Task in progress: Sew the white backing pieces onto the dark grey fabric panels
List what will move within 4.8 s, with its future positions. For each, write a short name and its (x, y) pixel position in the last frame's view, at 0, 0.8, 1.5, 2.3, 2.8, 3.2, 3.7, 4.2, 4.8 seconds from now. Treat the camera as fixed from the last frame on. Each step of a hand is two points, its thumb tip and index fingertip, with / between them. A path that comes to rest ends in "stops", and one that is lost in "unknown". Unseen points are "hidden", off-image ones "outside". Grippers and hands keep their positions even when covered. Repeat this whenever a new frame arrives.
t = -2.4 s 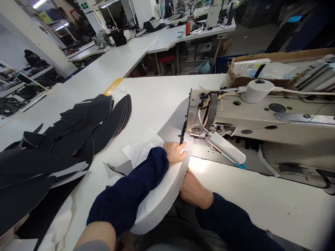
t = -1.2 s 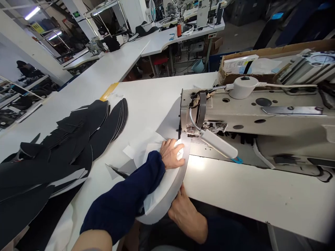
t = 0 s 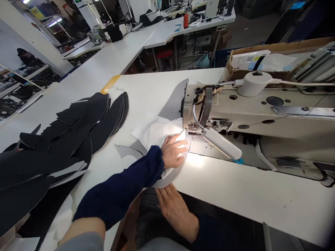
grey curved panel with white backing: (161, 138) (164, 129) (163, 125) (166, 123) (165, 122) (165, 120) (165, 116) (163, 116) (161, 117)
dark grey fabric panel: hidden (171, 166) (174, 163) (184, 152) (170, 170) (161, 166) (161, 163) (165, 163) (172, 163)
left hand: (182, 157)/(187, 152) (184, 152)/(189, 146) (180, 156)/(187, 149) (180, 158)/(183, 156) (184, 151)/(188, 148) (182, 151)/(187, 146) (172, 147)/(182, 148) (176, 148)/(185, 143) (183, 147)/(188, 139)
right hand: (159, 200)/(155, 186) (157, 189)/(160, 173) (159, 182)/(161, 168) (169, 176)/(170, 166) (167, 175)/(169, 163) (166, 170)/(172, 156) (167, 167)/(170, 155) (172, 165)/(174, 155) (179, 161)/(181, 152)

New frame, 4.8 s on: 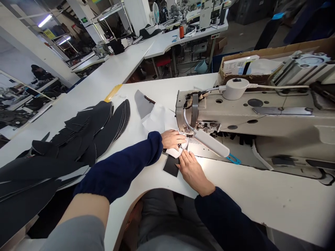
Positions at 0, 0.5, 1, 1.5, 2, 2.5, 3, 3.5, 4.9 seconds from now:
dark grey fabric panel: (171, 165) (173, 165) (172, 166) (172, 163) (172, 164) (172, 163) (174, 159) (174, 154) (183, 149)
left hand: (181, 150)/(185, 142) (172, 146)/(183, 147) (183, 148)/(185, 149) (178, 143)/(184, 145) (185, 145)/(186, 147) (183, 142)/(181, 141) (184, 143)/(182, 139) (184, 140)/(184, 139) (180, 136)/(181, 131)
right hand: (177, 163)/(179, 155) (179, 166)/(179, 156) (178, 168)/(177, 158) (178, 170)/(176, 160) (177, 172)/(176, 160) (177, 170)/(176, 158) (177, 164)/(176, 154) (176, 160)/(176, 151) (187, 160)/(184, 157)

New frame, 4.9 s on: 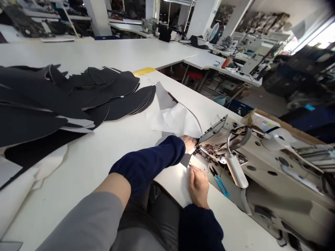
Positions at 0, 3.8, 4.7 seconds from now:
grey curved panel with white backing and orange piping: hidden outside (144, 163)
left hand: (190, 148)/(193, 144) outside (111, 141)/(109, 142)
right hand: (192, 172)/(189, 167) (147, 171)/(143, 159) (162, 182)/(153, 173)

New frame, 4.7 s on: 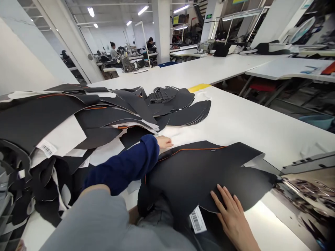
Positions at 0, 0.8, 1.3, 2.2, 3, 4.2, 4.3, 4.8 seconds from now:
dark grey fabric panel: hidden (200, 183) (218, 187) (226, 180) (217, 188) hidden hidden hidden
grey curved panel with white backing and orange piping: (202, 178) (201, 164) (200, 157) (198, 157) (194, 176) (197, 188) (197, 188) (210, 192)
right hand: (221, 208)/(212, 192) (210, 211)/(201, 189) (212, 193)/(208, 181) (200, 179)/(193, 177) (203, 198)/(202, 185) (204, 205)/(199, 203) (205, 205)/(199, 205) (219, 210)/(215, 211)

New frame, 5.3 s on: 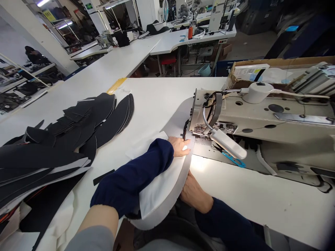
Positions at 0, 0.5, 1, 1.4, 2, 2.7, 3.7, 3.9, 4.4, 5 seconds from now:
dark grey fabric panel: hidden hidden hidden (187, 174) hidden hidden hidden hidden (185, 161) (188, 155)
grey curved panel with white backing and orange piping: (162, 176) (162, 175) (162, 175) (163, 156) (165, 149) (167, 143) (169, 131) (170, 127) (170, 129) (172, 125)
left hand: (189, 150)/(190, 140) (190, 150)/(190, 140) (190, 150)/(189, 141) (183, 170)/(187, 159) (187, 163)/(191, 153) (182, 163)/(188, 155) (186, 152)/(191, 144) (187, 147)/(192, 142) (183, 155)/(189, 148) (188, 152)/(192, 146)
right hand: (178, 183)/(177, 188) (176, 183)/(173, 186) (171, 194)/(165, 189) (170, 206)/(169, 204) (173, 195)/(173, 194) (164, 199)/(160, 187) (156, 191)/(164, 174) (156, 184)/(165, 171) (162, 183)/(167, 172) (168, 176)/(173, 163)

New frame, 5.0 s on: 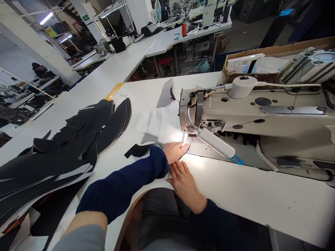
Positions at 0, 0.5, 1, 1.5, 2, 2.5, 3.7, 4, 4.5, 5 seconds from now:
dark grey fabric panel: (183, 155) (177, 160) (172, 166) (172, 167) (177, 168) (176, 168) (181, 154) (181, 150) (181, 149) (183, 148)
grey curved panel with white backing and orange piping: (166, 125) (166, 122) (162, 121) (161, 122) (159, 124) (159, 123) (159, 122) (160, 120) (162, 117) (163, 117)
left hand: (184, 151)/(188, 145) (186, 147)/(187, 145) (181, 144)/(188, 143) (179, 141)/(186, 143) (181, 143)/(188, 142) (182, 141)/(186, 141) (185, 142)/(184, 142) (185, 139)/(184, 140) (184, 140)/(185, 137) (183, 137)/(186, 135)
right hand: (165, 177)/(169, 164) (171, 168)/(174, 157) (180, 163)/(181, 153) (184, 161)/(183, 153) (184, 166)/(182, 157) (178, 172)/(178, 162) (171, 173)/(173, 163) (171, 171)/(173, 159) (171, 168)/(174, 157) (172, 166)/(176, 156)

